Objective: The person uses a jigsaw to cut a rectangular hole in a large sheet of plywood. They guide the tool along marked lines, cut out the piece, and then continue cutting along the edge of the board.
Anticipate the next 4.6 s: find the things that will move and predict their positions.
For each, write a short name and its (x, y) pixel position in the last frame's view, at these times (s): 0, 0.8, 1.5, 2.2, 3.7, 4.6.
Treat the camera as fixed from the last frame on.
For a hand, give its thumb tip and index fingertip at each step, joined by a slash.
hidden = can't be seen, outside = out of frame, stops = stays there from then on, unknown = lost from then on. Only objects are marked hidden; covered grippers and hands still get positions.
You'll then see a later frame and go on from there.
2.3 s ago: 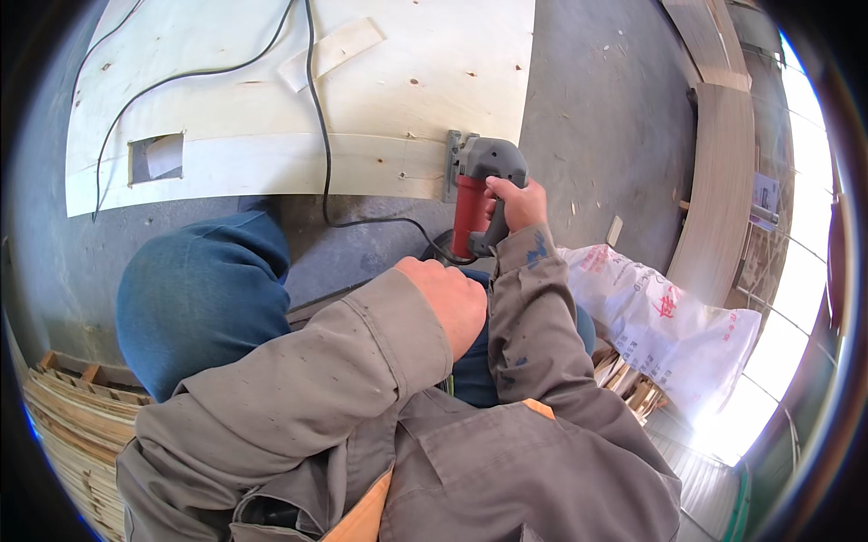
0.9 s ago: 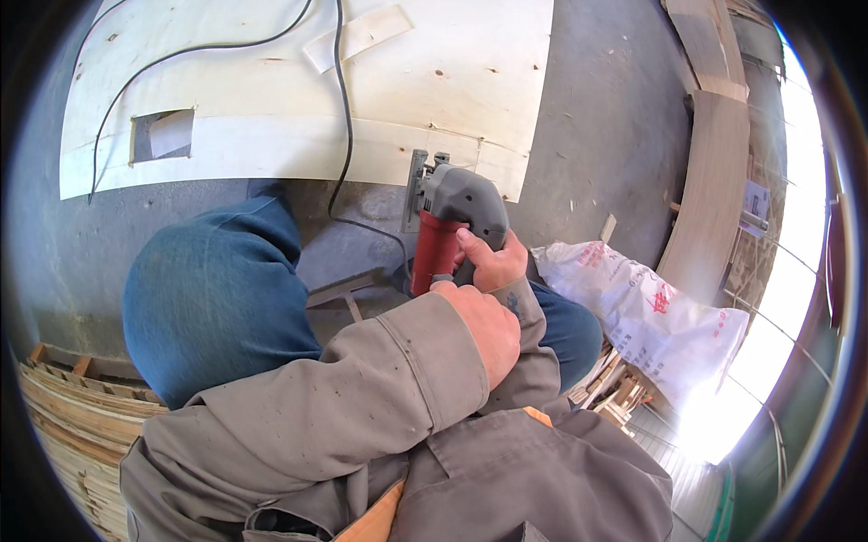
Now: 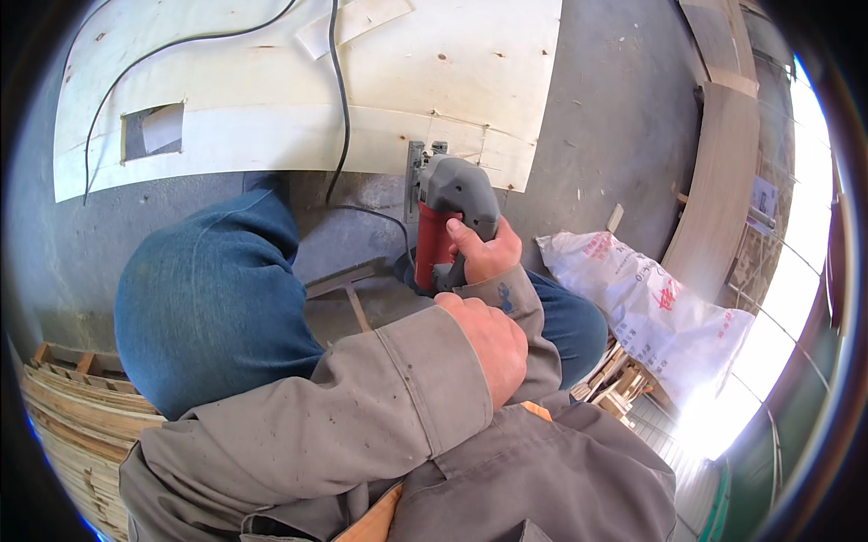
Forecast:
red and gray corded jigsaw: (446, 211) (439, 203) (440, 200) (440, 198) (439, 199) (441, 192)
left hand: (484, 351)/(493, 324) (541, 402)/(535, 348) (536, 390)/(530, 326) (541, 390)/(533, 324) (535, 374)/(533, 316) (535, 369)/(533, 309)

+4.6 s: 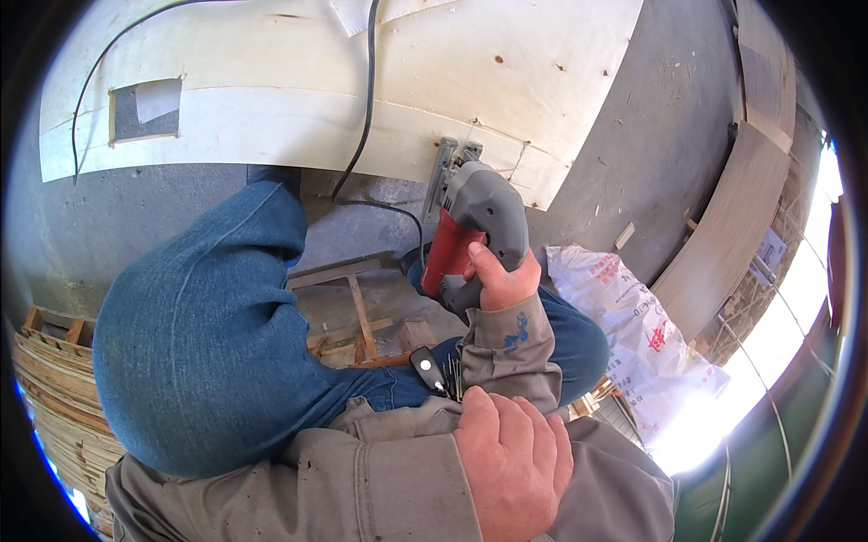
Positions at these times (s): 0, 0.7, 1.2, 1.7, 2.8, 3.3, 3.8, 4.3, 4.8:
red and gray corded jigsaw: (472, 218) (474, 214) (475, 209) (477, 208) (480, 204) (480, 201) (483, 197) (485, 193) (487, 190)
right hand: (474, 247)/(480, 237) (478, 241)/(484, 230) (479, 238)/(487, 228) (481, 236)/(488, 227) (484, 231)/(490, 221) (484, 228)/(492, 219) (486, 225)/(494, 216) (488, 219)/(496, 212) (491, 215)/(497, 209)

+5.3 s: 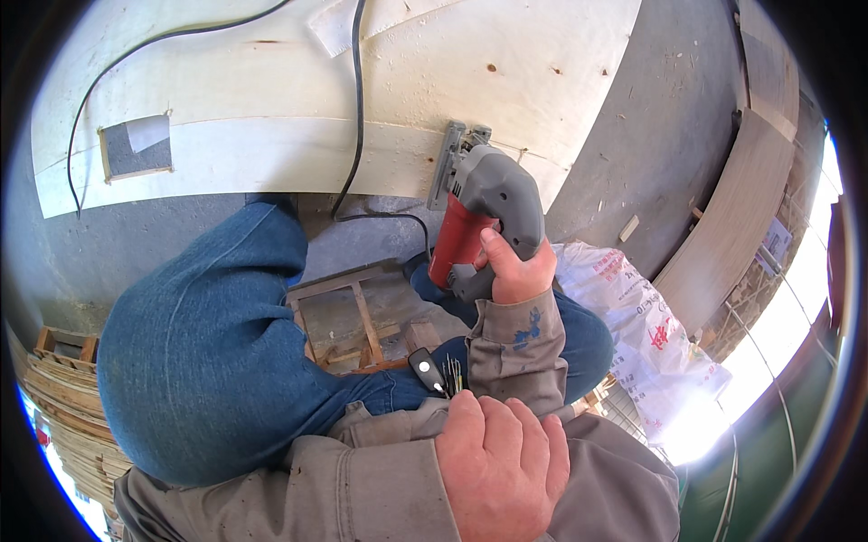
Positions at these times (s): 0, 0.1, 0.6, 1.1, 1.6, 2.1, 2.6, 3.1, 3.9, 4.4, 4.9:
red and gray corded jigsaw: (483, 206) (482, 205) (485, 198) (485, 198) (486, 201) (482, 199) (484, 200) (482, 194) (480, 185) (549, 247) (610, 268)
left hand: (537, 460)/(545, 419) (538, 461)/(546, 420) (535, 446)/(549, 420) (536, 469)/(548, 430) (510, 454)/(521, 437) (511, 472)/(525, 446) (505, 442)/(517, 421) (492, 400)/(503, 381) (492, 356)/(499, 338) (513, 364)/(510, 352) (479, 365)/(480, 352)
right hand: (488, 232)/(494, 220) (489, 230)/(493, 220) (492, 224)/(496, 212) (491, 221)/(494, 215) (493, 217)/(494, 213) (488, 207)/(490, 205) (489, 206)/(491, 204) (487, 197)/(493, 193) (487, 189)/(493, 181) (563, 270)/(555, 256) (621, 293)/(624, 279)

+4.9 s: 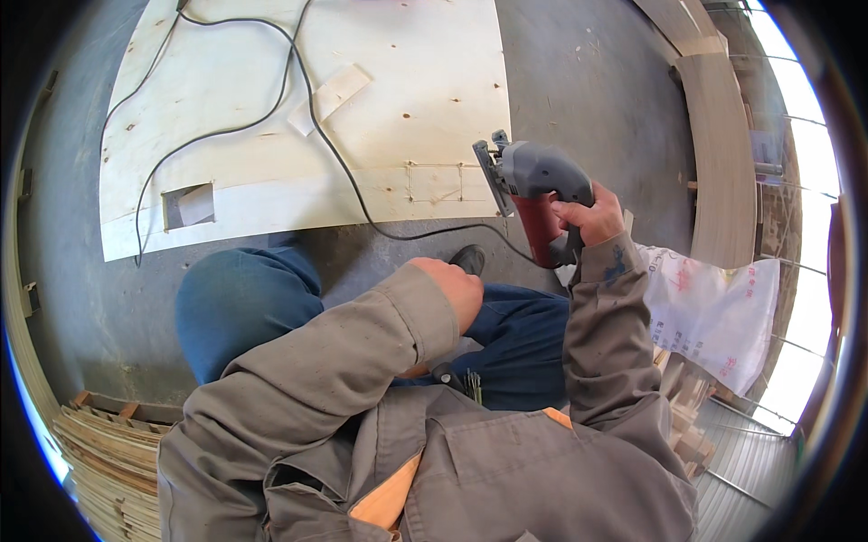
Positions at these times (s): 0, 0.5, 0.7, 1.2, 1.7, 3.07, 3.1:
red and gray corded jigsaw: (537, 190) (526, 190) (515, 179) (504, 172) (491, 166) stops
left hand: (454, 306)/(453, 298) (440, 294)/(437, 284) (447, 300)/(445, 287) (456, 305)/(458, 292) (457, 306)/(452, 294) (454, 319)/(453, 311) (454, 320)/(453, 312)
right hand: (558, 203)/(559, 195) (549, 210)/(547, 192) (541, 202)/(537, 185) (542, 190)/(532, 172) (530, 176)/(517, 159) (531, 168)/(517, 159) (529, 167)/(515, 158)

